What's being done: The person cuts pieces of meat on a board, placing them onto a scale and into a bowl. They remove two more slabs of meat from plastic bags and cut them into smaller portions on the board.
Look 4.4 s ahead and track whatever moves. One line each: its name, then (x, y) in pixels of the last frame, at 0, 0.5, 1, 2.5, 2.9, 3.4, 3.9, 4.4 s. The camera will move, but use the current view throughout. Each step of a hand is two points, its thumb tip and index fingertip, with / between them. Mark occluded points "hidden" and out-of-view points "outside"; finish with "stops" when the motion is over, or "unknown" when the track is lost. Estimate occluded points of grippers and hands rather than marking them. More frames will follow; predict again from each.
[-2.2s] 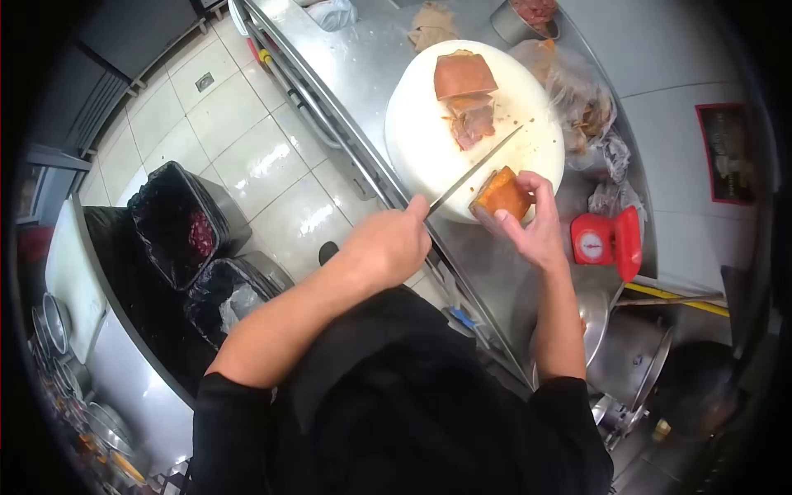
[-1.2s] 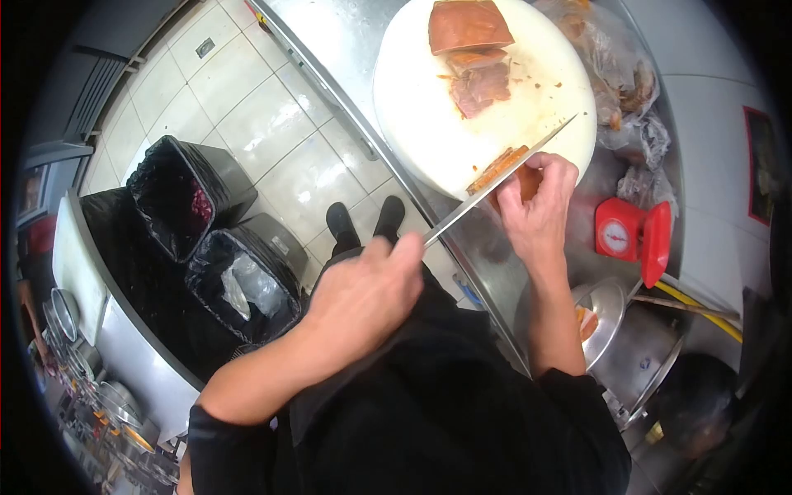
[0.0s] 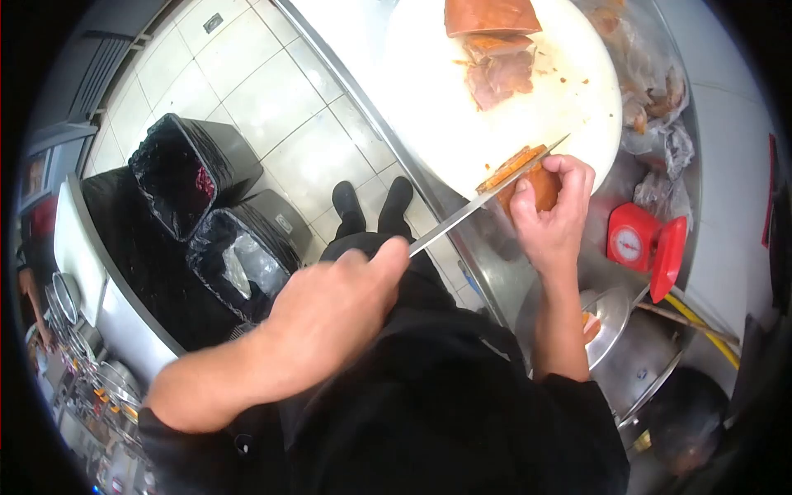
yellow-handled knife: (463, 213) (458, 202) (527, 111) (525, 107) (527, 110) (543, 147) (311, 215) (420, 181)
small block of cured pork: (531, 186) (524, 182) (639, 219) (666, 245) (672, 298) (570, 331) (564, 350) (564, 350)
pile of meat trimmings: (499, 72) (499, 72) (499, 72) (499, 72) (499, 72) (499, 72) (495, 80) (493, 48)
left hand: (382, 284)/(376, 268) (391, 264)/(382, 241) (465, 140)/(459, 107) (467, 142)/(453, 120) (466, 142)/(453, 122) (464, 174)/(460, 147) (289, 266)/(280, 268) (413, 208)/(399, 214)
right hand: (525, 186)/(548, 162) (518, 190)/(546, 164) (677, 269)/(672, 208) (662, 270)/(687, 254) (665, 317)/(682, 319) (567, 349)/(594, 348) (464, 130)/(531, 71) (477, 65)/(525, 33)

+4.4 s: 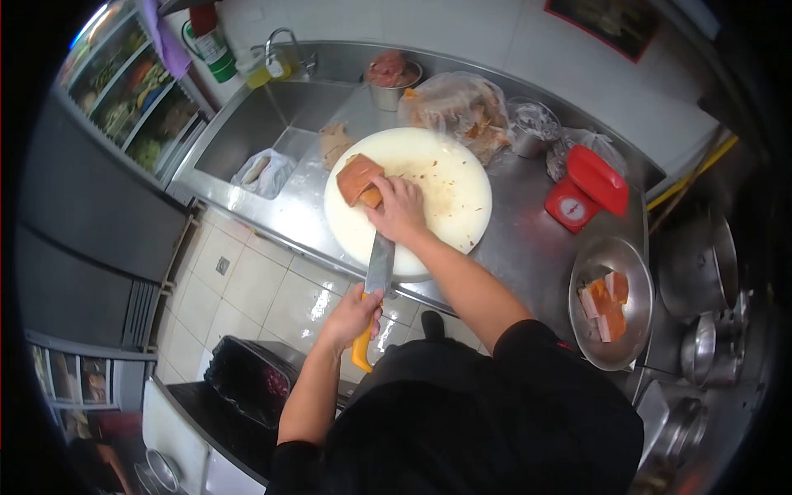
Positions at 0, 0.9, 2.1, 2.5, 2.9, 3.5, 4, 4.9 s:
yellow-handled knife: (377, 277) (330, 309) (461, 128) (448, 114) (440, 118) (432, 114) (409, 129) (431, 128)
pile of meat trimmings: (376, 196) (399, 199) stops
large slab of smoked meat: hidden hidden (474, 151) (474, 139) (475, 139) (469, 131) (470, 137) (488, 142)
left hand: (382, 291)/(381, 300) (331, 356)/(328, 355) (452, 138)/(447, 138) (434, 121)/(429, 123) (427, 129)/(425, 126) (410, 122)/(411, 121) (394, 145)/(397, 139) (402, 146)/(415, 138)
right hand: (372, 211)/(376, 178) (464, 151)/(491, 138) (488, 133)/(479, 146) (482, 129)/(474, 138) (480, 131)/(474, 136) (483, 117)/(480, 125) (476, 137)/(473, 140) (504, 144)/(500, 146)

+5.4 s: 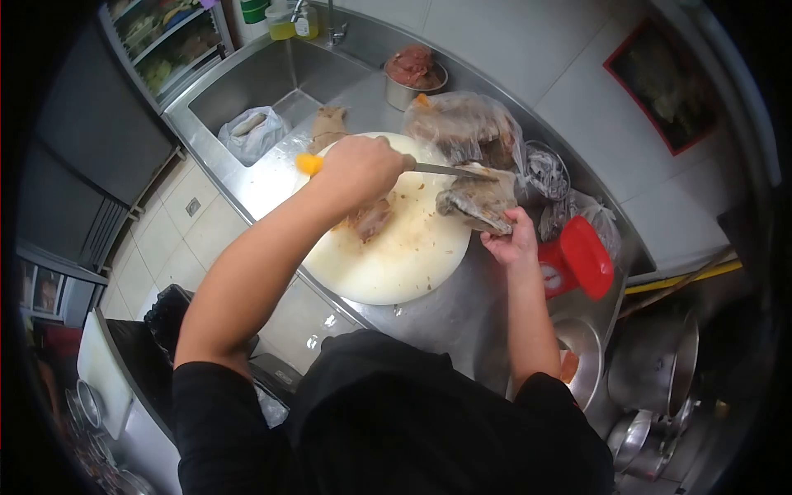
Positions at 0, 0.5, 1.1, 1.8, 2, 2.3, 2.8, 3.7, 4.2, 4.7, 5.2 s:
yellow-handled knife: (418, 167) (334, 167) (288, 322) (332, 318) (388, 282) (452, 210) (259, 252) (316, 235) (301, 291) (307, 233) (301, 248)
brown-skinned block of cured pork: hidden (332, 173) (332, 173) (332, 173) (332, 173) (332, 173) (317, 171) (339, 252) stops
pile of meat trimmings: (370, 218) (370, 218) (349, 212) (356, 249) (433, 210) (484, 163) (474, 175) hidden hidden hidden hidden
large slab of smoked meat: (479, 199) (455, 201) (418, 176) stops
clear plastic wrap: (479, 202) (455, 203) (418, 178) stops
left hand: (390, 176)/(406, 166) (295, 207)/(306, 177) (273, 351)/(281, 356) (322, 341)/(325, 342) (379, 305)/(372, 309) (448, 224)/(432, 237) (265, 291)/(262, 280) (310, 279)/(300, 280) (285, 346)/(273, 342) (306, 256)/(297, 254) (296, 298)/(281, 294)
right hand: (506, 208)/(495, 203) (487, 211)/(477, 199) (329, 241)/(349, 187) (336, 256)/(353, 235) (411, 209)/(434, 193) (478, 152)/(490, 148) (311, 194)/(323, 146) (341, 230)/(343, 217) (340, 233)/(343, 217) (339, 238)/(340, 207) (345, 275)/(342, 235)

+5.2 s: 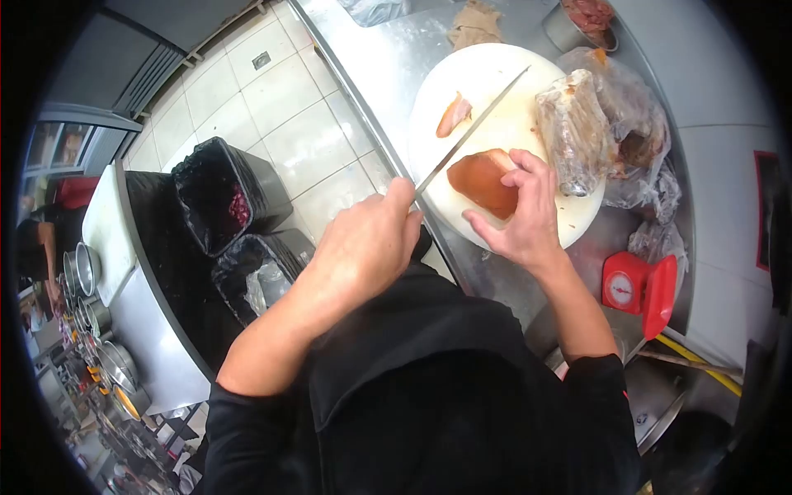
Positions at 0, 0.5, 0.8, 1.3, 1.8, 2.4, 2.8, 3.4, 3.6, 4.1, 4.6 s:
yellow-handled knife: (448, 156) (450, 184) (426, 212) (467, 149) (435, 206) (458, 154) (437, 239) (437, 223) (438, 195) (457, 187) (457, 186)
brown-skinned block of cured pork: (484, 182) (478, 177) (479, 176) (491, 177) (491, 176) (496, 198) (496, 199) (509, 198) (600, 231) (677, 298) (661, 295)
left hand: (415, 219)/(393, 206) (405, 254)/(390, 242) (380, 283)/(368, 270) (439, 200)/(419, 191) (396, 266)/(382, 253) (437, 203)/(417, 193) (396, 297)/(379, 288) (407, 265)/(388, 254) (416, 235)/(396, 226) (428, 224)/(416, 219) (430, 222)/(416, 220)
right hand: (476, 207)/(507, 165) (474, 194)/(498, 169) (475, 194)/(494, 167) (488, 191)/(507, 165) (488, 193)/(506, 167) (516, 218)/(530, 162) (505, 209)/(524, 177) (499, 213)/(539, 171) (635, 240)/(600, 190) (666, 303)/(685, 292) (648, 296)/(668, 285)

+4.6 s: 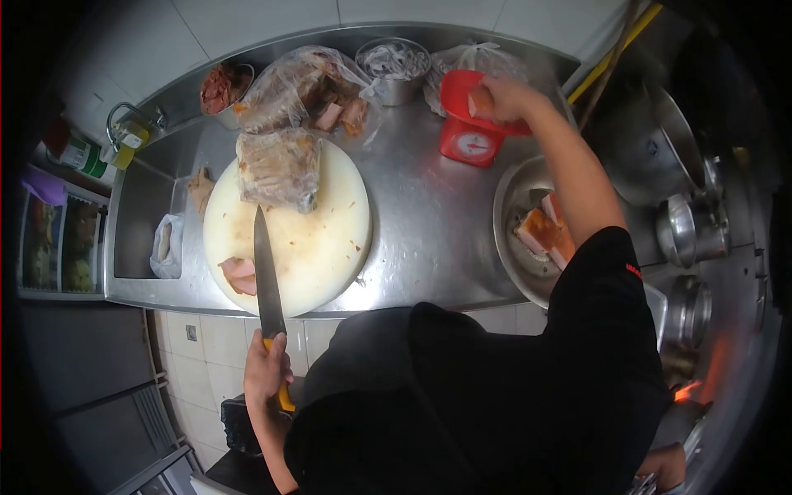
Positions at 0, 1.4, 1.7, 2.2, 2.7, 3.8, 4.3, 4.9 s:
yellow-handled knife: (269, 303) (257, 336) (251, 370) (277, 357) (288, 217) (265, 331) (273, 338) (276, 338)
brown-skinned block of cured pork: (483, 101) hidden (545, 278) stops
bunch of thin pork slices: (239, 275) (239, 275) (243, 273) (261, 258) (338, 105) hidden hidden hidden
large slab of smoked meat: (280, 170) (280, 170) (280, 170) (280, 170) (280, 170) (263, 187) (262, 185) (260, 193)
clear plastic wrap: (280, 172) (280, 172) (280, 172) (280, 172) (280, 172) (268, 192) (267, 189) (262, 195)
left hand: (281, 335)/(280, 341) (273, 366)/(269, 365) (264, 389)/(268, 388) (288, 390)/(291, 386) (299, 236)/(296, 250) (292, 390)/(269, 370) (298, 391)/(273, 371) (297, 387)/(275, 364)
right hand: (479, 118)/(482, 85) (453, 263)/(454, 213) (247, 302)/(241, 257) (263, 278)/(251, 261) (322, 99)/(337, 73) (308, 203)/(303, 203) (308, 197)/(299, 196) (263, 191)/(264, 187)

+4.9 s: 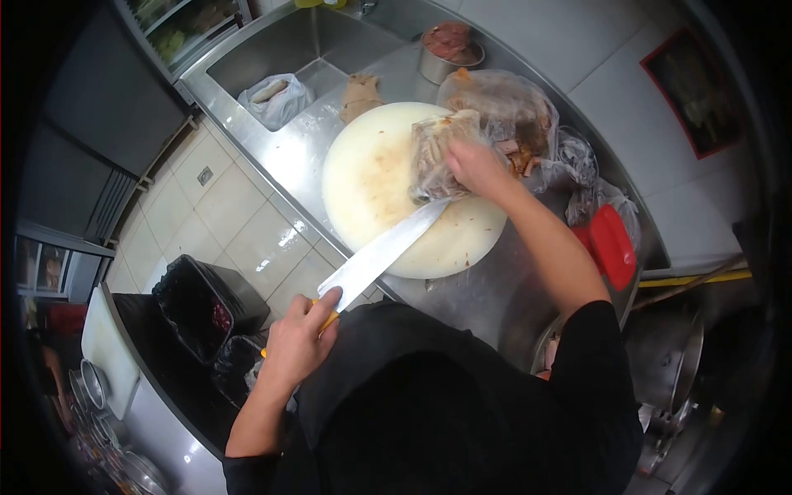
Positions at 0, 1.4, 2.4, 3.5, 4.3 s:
yellow-handled knife: (359, 271) (319, 258) (373, 217) (345, 241) (189, 433)
large slab of smoked meat: (445, 155) (444, 150) (437, 158) (399, 135) (244, 315)
clear plastic wrap: (448, 158) (500, 64) (604, 74) (512, 71) (221, 394)
left hand: (333, 325)/(338, 291) (293, 312)/(296, 278) (346, 273)/(348, 234) (330, 295)/(325, 264) (231, 459)/(211, 455)

